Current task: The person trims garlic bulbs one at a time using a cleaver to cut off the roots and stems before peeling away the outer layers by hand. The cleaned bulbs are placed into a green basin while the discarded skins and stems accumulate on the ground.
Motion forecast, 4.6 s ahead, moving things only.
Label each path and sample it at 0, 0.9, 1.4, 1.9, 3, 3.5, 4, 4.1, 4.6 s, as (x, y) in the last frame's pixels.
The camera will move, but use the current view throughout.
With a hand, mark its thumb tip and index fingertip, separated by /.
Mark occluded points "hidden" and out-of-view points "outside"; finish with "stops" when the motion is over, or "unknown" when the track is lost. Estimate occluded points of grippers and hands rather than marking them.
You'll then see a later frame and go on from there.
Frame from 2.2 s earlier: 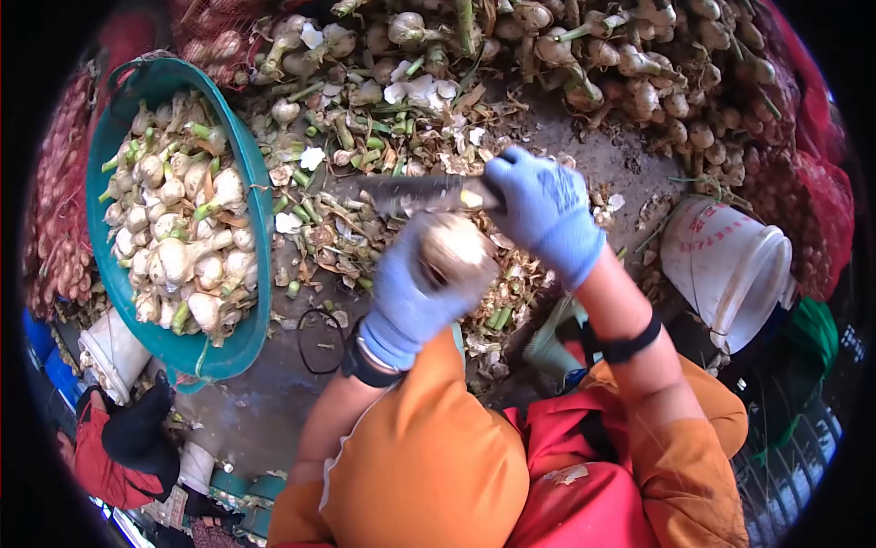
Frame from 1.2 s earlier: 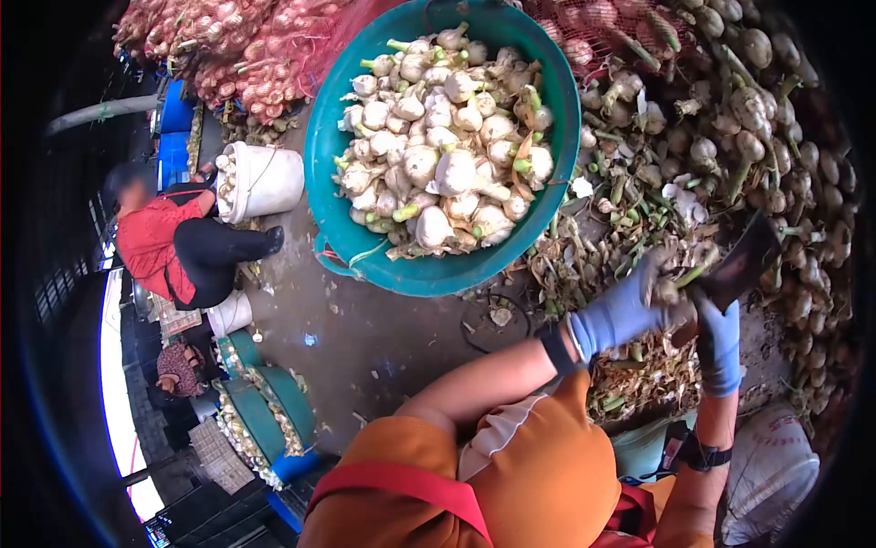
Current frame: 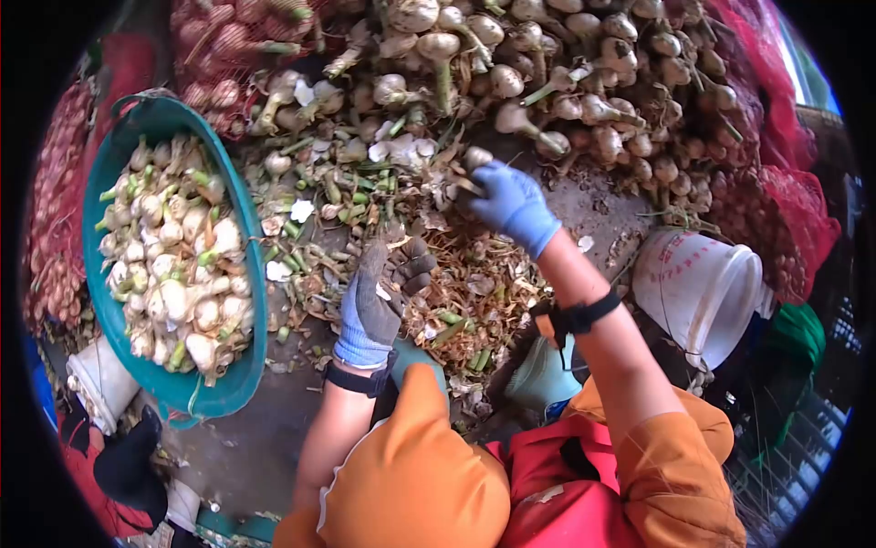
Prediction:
steel cleaver: (496, 134) (541, 146) (405, 314) (467, 185) (404, 295) (405, 264) (455, 183) (459, 175) (439, 127)
garlic bulb: (476, 160) (457, 197) (398, 269) (415, 266) hidden hidden hidden hidden hidden
garlic bulb: hidden hidden hidden hidden (394, 261) (393, 249) (416, 262) (404, 257) (175, 282)
left hand: (370, 246)/(399, 231) (437, 274)/(414, 230) (438, 306)/(406, 259) (439, 286)/(400, 223) (413, 294)/(409, 262) (419, 289)/(411, 261) (424, 269)/(409, 229) (402, 268)/(401, 234) (156, 304)/(193, 226)
right hand: (471, 191)/(480, 179) (494, 186)/(480, 189) (454, 287)/(452, 269) (444, 247)/(441, 249) (455, 289)/(459, 259) (455, 275)/(459, 253) (440, 240)/(435, 244) (431, 250)/(428, 247) (468, 154)/(472, 140)

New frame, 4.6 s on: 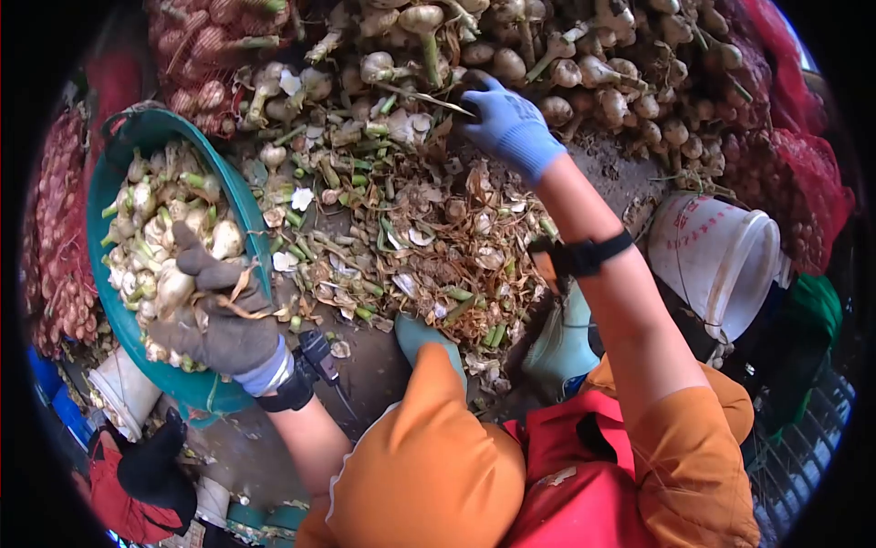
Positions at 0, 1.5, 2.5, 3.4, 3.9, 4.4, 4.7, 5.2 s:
steel cleaver: (431, 100) (486, 183) (445, 140) (401, 298) (456, 192) (444, 214) (437, 225) (421, 254)
large garlic bulb: hidden hidden (448, 174) (400, 244) (417, 289) (381, 259) (150, 320) hidden
garlic bulb: (554, 110) (554, 110) (554, 110) (554, 110) (554, 110) (554, 110) (554, 110) (421, 220)
left hand: (158, 310)/(186, 230) (352, 248)/(349, 217) (422, 254)/(401, 218) (415, 254)/(408, 219) (421, 320)/(396, 245) (385, 254)/(362, 215) (232, 238)/(266, 199) (436, 261)/(410, 217)
right hand: (464, 125)/(467, 110) (505, 190)/(509, 181) (454, 181)/(453, 155) (459, 268)/(456, 240) (481, 213)/(481, 201) (509, 209)/(517, 197) (562, 168)/(565, 154) (465, 248)/(471, 225)

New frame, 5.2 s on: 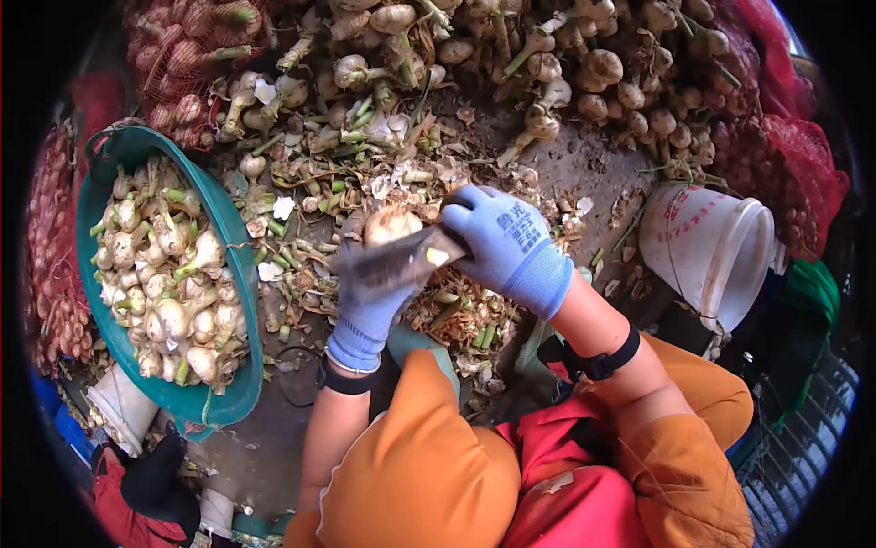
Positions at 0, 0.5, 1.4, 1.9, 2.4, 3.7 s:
steel cleaver: (400, 260) (475, 142) (424, 273) (390, 287) (466, 136) (380, 304)
garlic bulb: (391, 227) (417, 282) hidden hidden hidden hidden
garlic bulb: (542, 123) (542, 123) (381, 220) (385, 247) (423, 293) hidden
garlic bulb: (591, 107) (591, 107) (591, 107) (591, 107) (591, 107) (390, 248)
left hand: (416, 266)/(389, 222) (448, 315)/(404, 244) (406, 249)/(398, 214) (406, 283)/(384, 244) (451, 326)/(419, 240) (385, 260)/(400, 224)
right hand: (445, 251)/(450, 228) (469, 202)/(477, 198) (431, 301)/(424, 277) (437, 260)/(440, 231) (459, 180)/(462, 183) (442, 269)/(437, 244)

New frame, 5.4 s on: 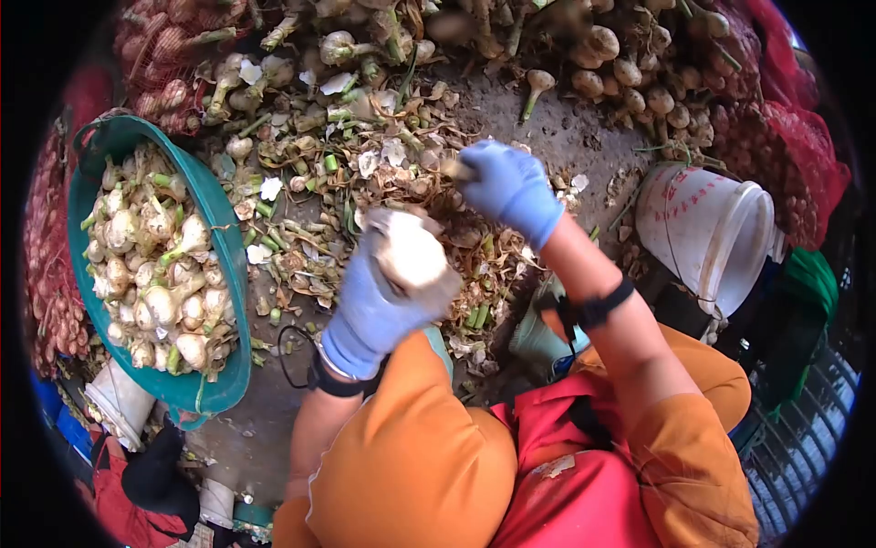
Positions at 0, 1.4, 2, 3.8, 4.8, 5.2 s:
steel cleaver: (454, 169) (509, 191) (402, 240) (437, 115) (473, 153) (486, 107)
small garlic bulb: (541, 81) (442, 214) (372, 227) hidden hidden hidden
garlic bulb: hidden (349, 104) (349, 104) (396, 215) hidden hidden
small garlic bulb: hidden hidden (388, 84) (388, 84) (381, 108) (402, 125)
left hand: (435, 271)/(412, 218) (444, 239)/(434, 194) (417, 264)/(381, 220) (398, 228)/(382, 183) (391, 111)/(368, 79) (424, 137)/(403, 130)
right hand: (463, 188)/(464, 176) (480, 229)/(477, 195) (454, 214)/(454, 191) (429, 192)/(431, 189) (480, 203)/(483, 193) (468, 168)/(472, 161)

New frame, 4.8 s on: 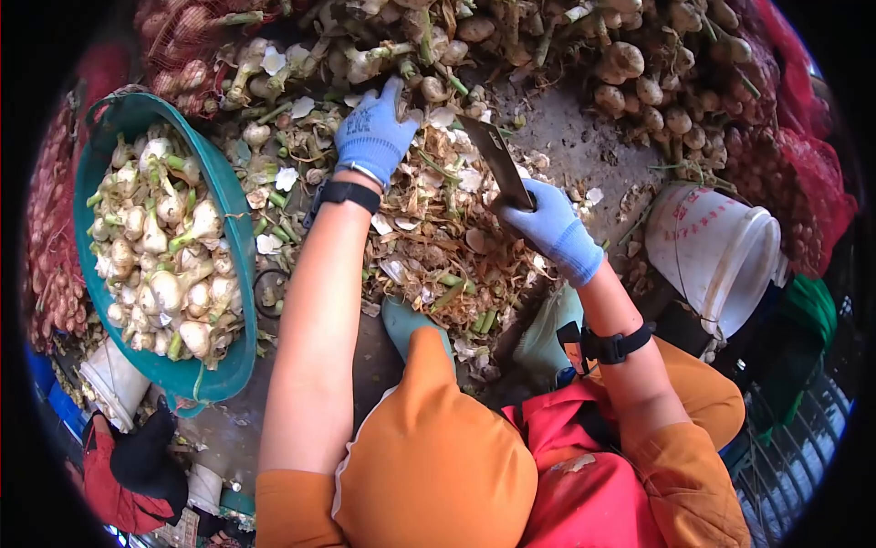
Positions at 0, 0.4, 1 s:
steel cleaver: (495, 160) (514, 116) (524, 127)
small garlic bulb: (407, 107) (426, 126) hidden
left hand: (415, 111)/(394, 76) (447, 140)/(426, 130) (419, 110)/(406, 84)
right hand: (499, 211)/(501, 200) (492, 176)/(495, 168) (494, 181)/(492, 163)

